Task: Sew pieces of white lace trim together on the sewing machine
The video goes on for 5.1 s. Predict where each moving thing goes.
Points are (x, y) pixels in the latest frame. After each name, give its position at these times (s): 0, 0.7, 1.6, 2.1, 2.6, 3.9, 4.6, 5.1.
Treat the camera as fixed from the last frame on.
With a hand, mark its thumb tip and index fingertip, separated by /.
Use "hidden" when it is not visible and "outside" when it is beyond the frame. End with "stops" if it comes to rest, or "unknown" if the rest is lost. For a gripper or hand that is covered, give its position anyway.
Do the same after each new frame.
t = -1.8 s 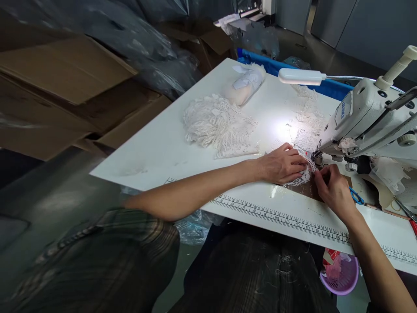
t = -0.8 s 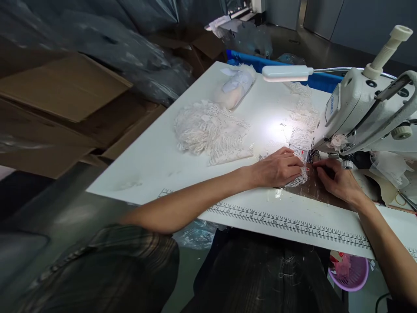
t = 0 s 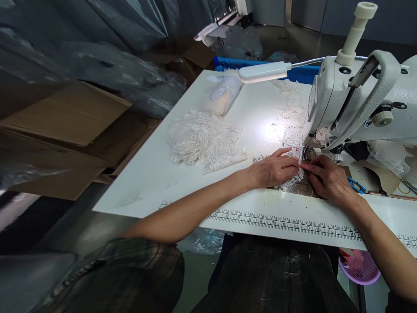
white fringed lace strip: (295, 170) (295, 170) (295, 168) (295, 159) (295, 157) (295, 145) (296, 143) (295, 142)
left hand: (295, 171)/(295, 174) (296, 171)/(297, 173) (294, 168)/(296, 165) (296, 164)/(299, 164) (296, 164)/(303, 162) stops
right hand: (310, 173)/(299, 164) (313, 176)/(299, 171) (309, 180)/(296, 174) (310, 178)/(297, 170) stops

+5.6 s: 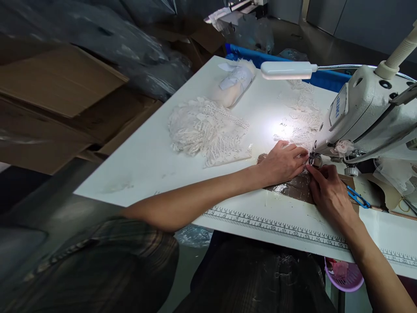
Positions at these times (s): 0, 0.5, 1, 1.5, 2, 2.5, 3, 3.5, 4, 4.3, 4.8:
white fringed lace strip: (303, 146) (301, 160) (303, 154) (303, 156) (303, 152) (305, 152) (305, 152) (304, 151) (305, 150) (305, 148) (303, 142)
left hand: (305, 163)/(308, 159) (302, 152)/(304, 151) (303, 168)/(306, 169) (307, 161)/(307, 164) (306, 165)/(303, 167) (305, 165)/(303, 169) (306, 164)/(305, 167) (306, 165)/(304, 169) (302, 169)/(302, 172) stops
right hand: (312, 179)/(305, 166) (334, 172)/(330, 172) (328, 174)/(321, 171) (323, 172)/(315, 169) (317, 177)/(305, 167) (328, 173)/(317, 163) (325, 174)/(315, 161) (316, 179)/(305, 169) (319, 178)/(308, 169) (319, 178)/(307, 167) (316, 180)/(305, 168)

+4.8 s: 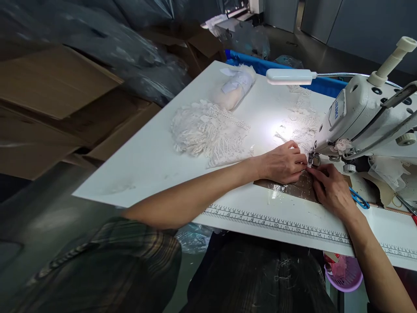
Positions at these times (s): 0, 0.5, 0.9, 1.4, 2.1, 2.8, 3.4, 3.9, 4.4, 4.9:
white fringed lace strip: (302, 143) (302, 143) (302, 142) (303, 140) (292, 154) (284, 165) stops
left hand: (302, 171)/(301, 171) (300, 173)/(300, 166) (301, 174)/(303, 161) (301, 173)/(305, 159) (297, 145)/(306, 144) (300, 155)/(311, 151) (304, 158)/(307, 155) (304, 151)/(308, 149) (302, 150)/(306, 147) (298, 159)/(306, 146)
right hand: (315, 179)/(305, 168) (313, 177)/(307, 166) (324, 170)/(319, 169) (335, 164)/(329, 170) (333, 166)/(334, 171) (331, 169)/(332, 174) (331, 170)/(327, 169) (331, 170)/(325, 169) (333, 170)/(325, 167) (333, 171)/(327, 170)

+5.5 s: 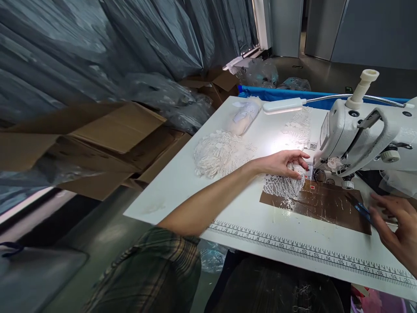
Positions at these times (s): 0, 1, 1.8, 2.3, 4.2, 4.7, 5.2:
white fringed lace strip: (287, 183) (284, 174) (283, 185) (283, 194) (287, 197) (286, 204) (287, 201)
blue thread snips: (360, 209) (316, 187) (315, 188) (299, 200) (353, 215) stops
left hand: (301, 177)/(310, 162) (296, 185)/(291, 190) (303, 210)/(299, 214) (293, 228)/(302, 231) (308, 164)/(311, 162) (308, 187)/(307, 183) (309, 166)/(311, 168)
right hand: (366, 210)/(363, 195) (318, 194)/(316, 182) (318, 188)/(319, 197) (303, 195)/(319, 212) unknown

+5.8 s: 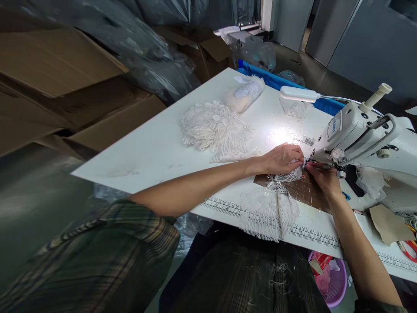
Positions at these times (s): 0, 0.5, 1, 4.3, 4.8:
blue thread snips: (345, 196) (345, 196) (345, 196) (328, 183) (340, 191)
right hand: (306, 164)/(306, 166) (308, 166)/(309, 170) (312, 165)/(313, 167) (318, 179)/(319, 173) (308, 164)/(306, 165)

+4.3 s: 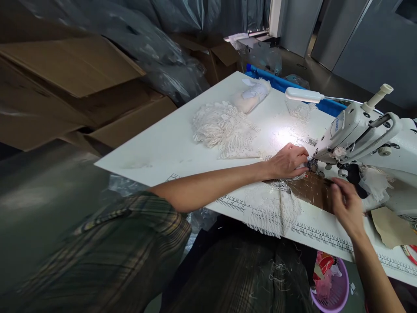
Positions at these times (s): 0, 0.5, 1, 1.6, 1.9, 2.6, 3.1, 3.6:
white fringed lace strip: (279, 190) (278, 189) (279, 189) (279, 189) (277, 190) (282, 177) (279, 185) (280, 185)
blue thread snips: (330, 182) (342, 190) stops
left hand: (307, 166)/(304, 163) (304, 158)/(303, 160) (304, 159)/(301, 161) (304, 162)/(302, 164) (310, 178)/(304, 182) (303, 141)/(303, 139) (293, 178)/(289, 178) (293, 175)/(291, 174)
right hand: (320, 179)/(321, 173) (311, 164)/(309, 165) (311, 164)/(310, 165) (312, 173)/(312, 177) (307, 190)/(305, 195) (312, 183)/(304, 174) (303, 172)/(299, 167) (305, 170)/(302, 176)

